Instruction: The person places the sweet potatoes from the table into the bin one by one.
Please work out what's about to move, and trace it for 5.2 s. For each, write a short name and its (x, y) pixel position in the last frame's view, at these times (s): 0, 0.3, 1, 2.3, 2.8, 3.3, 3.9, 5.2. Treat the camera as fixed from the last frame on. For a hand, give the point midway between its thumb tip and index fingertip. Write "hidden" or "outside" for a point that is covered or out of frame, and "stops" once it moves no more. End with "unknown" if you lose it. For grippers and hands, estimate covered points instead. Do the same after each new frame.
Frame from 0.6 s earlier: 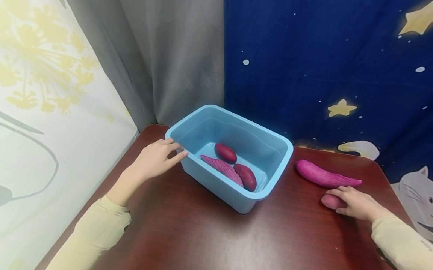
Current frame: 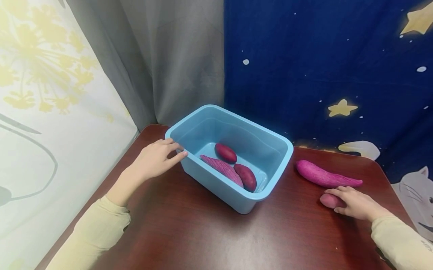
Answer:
small pinkish-red sweet potato: (332, 200) (333, 200) (333, 198) (344, 197) (345, 191) (345, 184) (344, 172) hidden
right hand: (328, 203) (329, 202) (329, 200) (340, 200) (342, 193) (338, 187) (340, 174) unknown

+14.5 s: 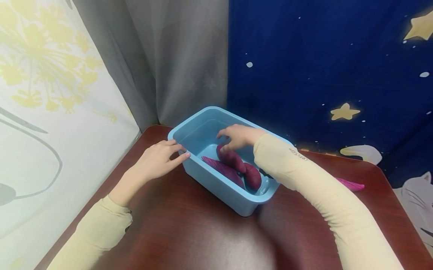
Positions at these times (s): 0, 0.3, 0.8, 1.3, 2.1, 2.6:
right hand: (215, 145) (218, 143) (228, 141) (242, 139) (262, 141) (280, 146)

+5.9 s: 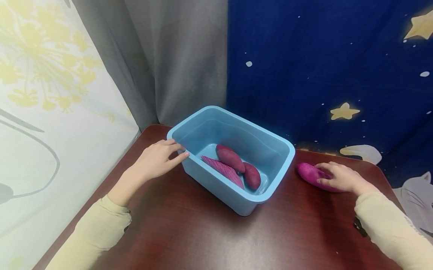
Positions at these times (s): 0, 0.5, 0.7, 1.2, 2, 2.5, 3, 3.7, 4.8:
long magenta sweet potato: (325, 180) (325, 180) (325, 179) (325, 179) (325, 178) (325, 178) (325, 179) (328, 182) (333, 186)
right hand: (314, 175) (315, 176) (313, 177) (309, 177) (308, 176) (308, 175) (308, 176) (311, 179) (318, 183)

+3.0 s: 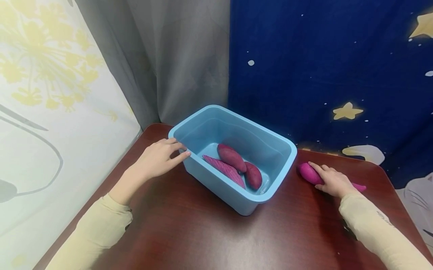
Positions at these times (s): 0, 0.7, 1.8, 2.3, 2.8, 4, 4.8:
long magenta sweet potato: (327, 179) (330, 182) (335, 186) (341, 190) (347, 192) (357, 185) (360, 166)
right hand: (310, 176) (313, 180) (320, 184) (326, 186) (331, 189) (342, 183) (349, 163)

